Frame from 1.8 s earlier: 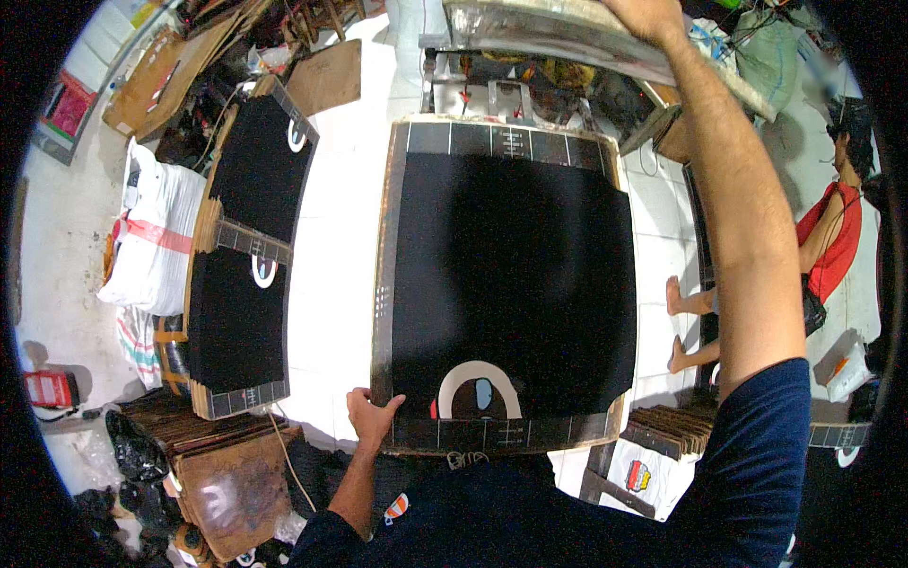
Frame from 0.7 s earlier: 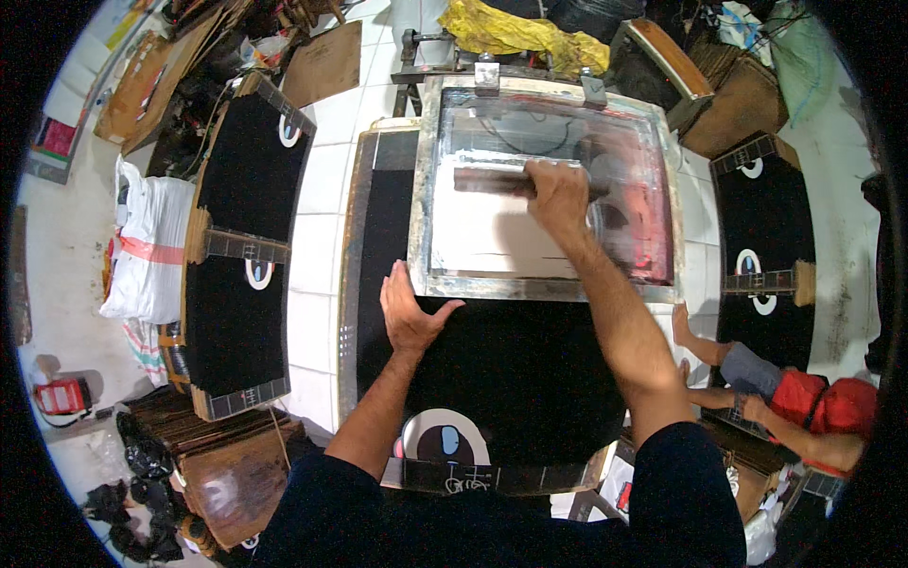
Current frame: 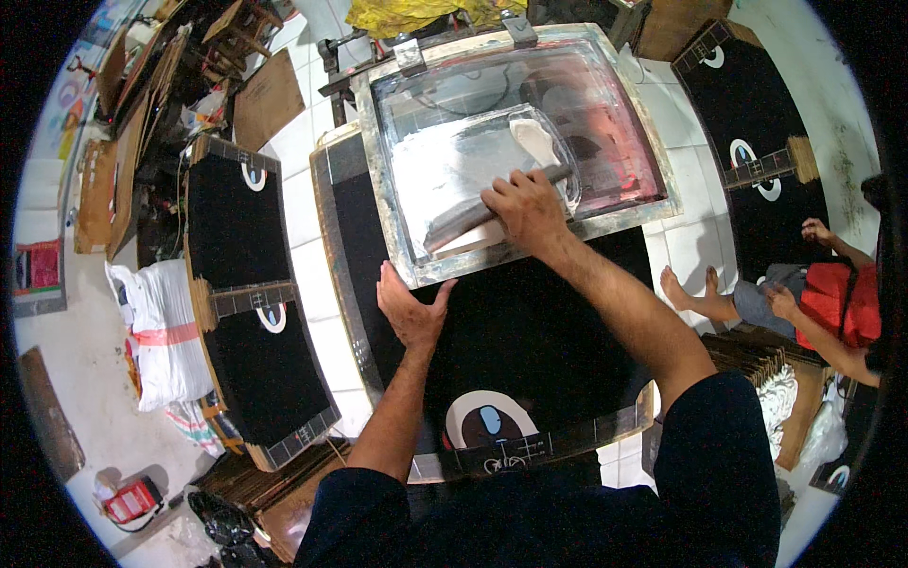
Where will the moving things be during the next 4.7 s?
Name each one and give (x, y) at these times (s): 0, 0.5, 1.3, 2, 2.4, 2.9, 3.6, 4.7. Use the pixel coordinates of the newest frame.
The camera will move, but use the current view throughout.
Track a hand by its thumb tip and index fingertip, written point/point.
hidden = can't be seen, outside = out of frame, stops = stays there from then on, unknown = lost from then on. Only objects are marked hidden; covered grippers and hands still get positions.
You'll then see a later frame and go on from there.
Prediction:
wooden squeegee: (497, 203) (481, 145) (494, 205) (497, 202) (474, 122) (506, 216) (497, 182) (504, 226)
right hand: (497, 208)/(490, 202) (480, 143)/(475, 141) (489, 206)/(488, 197) (508, 213)/(497, 194) (479, 124)/(468, 108) (518, 238)/(506, 209) (504, 191)/(501, 169) (511, 234)/(506, 213)

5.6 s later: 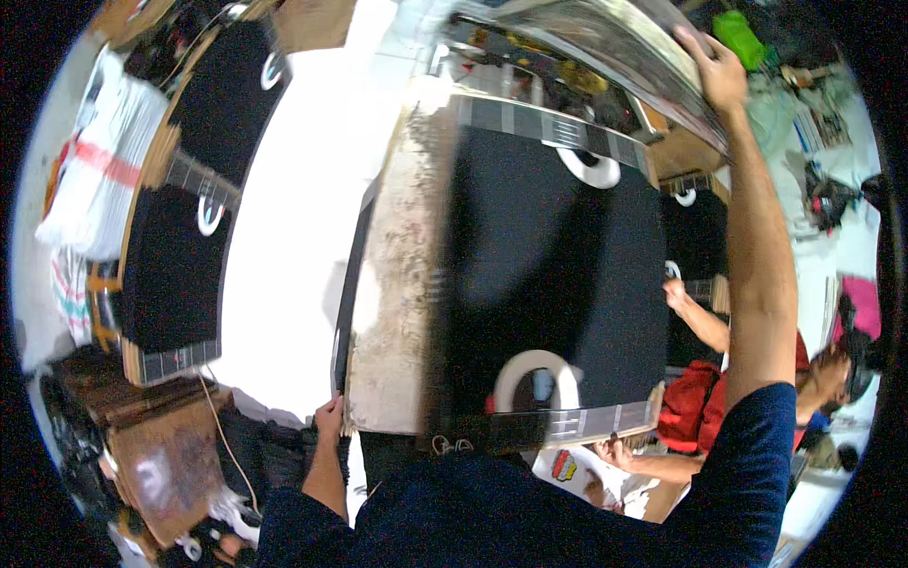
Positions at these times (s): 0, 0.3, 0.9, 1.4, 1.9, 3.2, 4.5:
hinged screen printing frame: (617, 50) (616, 49) (624, 43) (649, 68) (642, 72) (677, 109) hidden
board with black printed fabric: (355, 284) (365, 279) (337, 248) (347, 209) (401, 248) (476, 278) (472, 273)
left hand: (340, 396)/(337, 394) (343, 395)/(339, 395) (295, 346)/(289, 345) (342, 302)/(344, 299) (567, 400)/(580, 387) (339, 365)/(337, 377) (351, 361)/(316, 356)
right hand: (676, 33)/(699, 35) (699, 26)/(705, 27) (689, 19)/(702, 21) (655, 14)/(675, 11) (644, 16)/(663, 12) (656, 28)/(677, 34) (676, 2)/(695, 18)

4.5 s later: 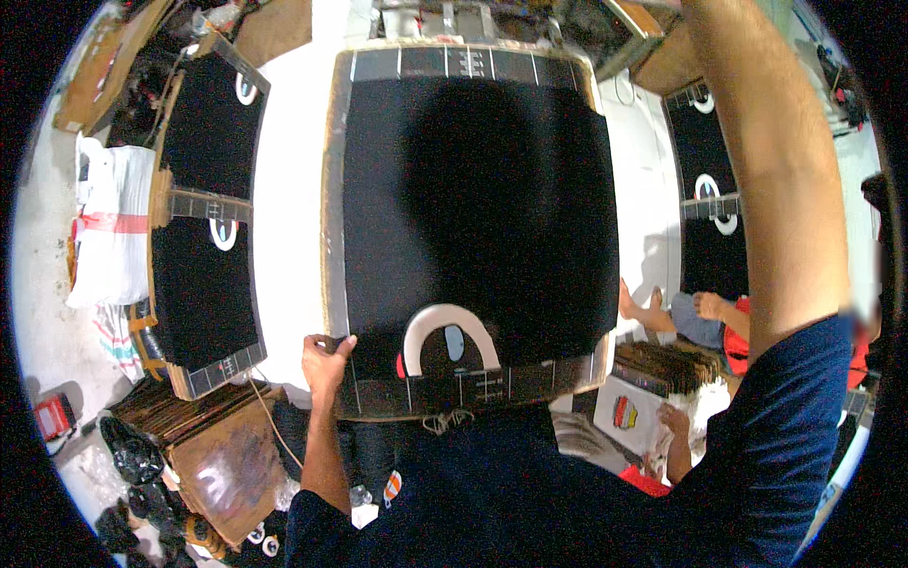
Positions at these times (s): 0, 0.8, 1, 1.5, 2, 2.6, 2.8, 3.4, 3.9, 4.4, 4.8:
hinged screen printing frame: hidden (544, 70) (525, 92) (516, 97) (516, 93) (515, 96) (517, 93) (515, 96) (513, 101) (518, 94) (544, 33)
wooden squeegee: hidden (520, 113) (502, 138) (489, 58) (499, 102) (502, 147) (506, 143) (505, 117) (494, 61) (511, 155) (529, 36)
left hand: (353, 340)/(323, 341) (354, 132)/(390, 129) (378, 169)/(382, 185) (442, 205)/(382, 167) (442, 203)/(388, 163) (440, 201)/(387, 160) (441, 195)/(378, 154) (435, 193)/(385, 159) (439, 197)/(379, 167) (436, 190)/(386, 157) (426, 79)/(340, 33)
right hand: outside (488, 121)/(522, 109) (481, 148)/(500, 134) (487, 56)/(489, 52) (502, 108)/(501, 90) (511, 155)/(509, 138) (512, 154)/(510, 135) (512, 125)/(511, 106) (492, 66)/(497, 49) (523, 162)/(511, 141) (509, 42)/(557, 22)

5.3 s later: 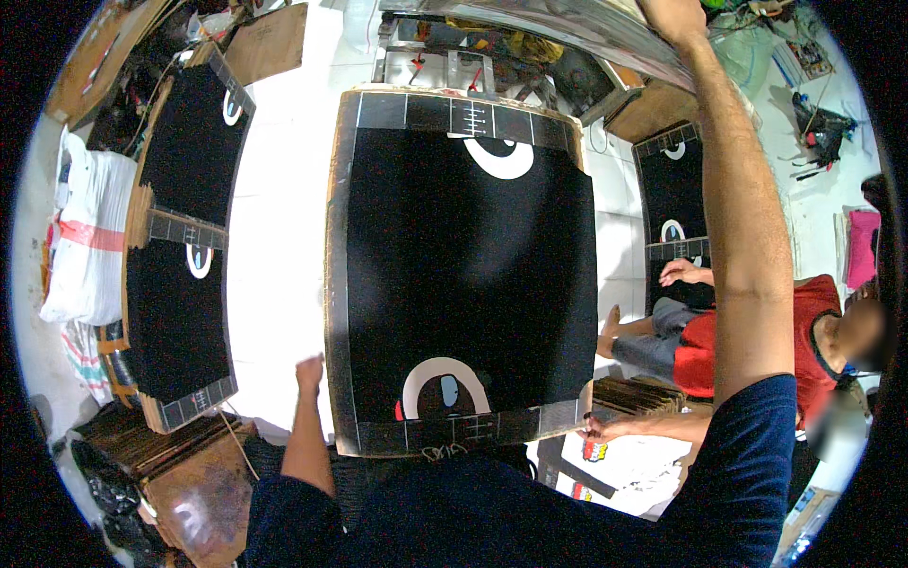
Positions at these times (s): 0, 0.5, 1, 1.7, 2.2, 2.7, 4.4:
hinged screen printing frame: (589, 28) (579, 18) (587, 10) (590, 36) (605, 40) (609, 39) hidden
board with black printed fabric: hidden (348, 310) (312, 260) (422, 302) (389, 262) (445, 252) (459, 277)
left hand: (318, 349)/(317, 355) (346, 414)/(336, 405) (276, 354)/(273, 358) (568, 423)/(570, 414) (297, 382)/(269, 390) (298, 398)/(315, 414) (350, 405)/(314, 399)

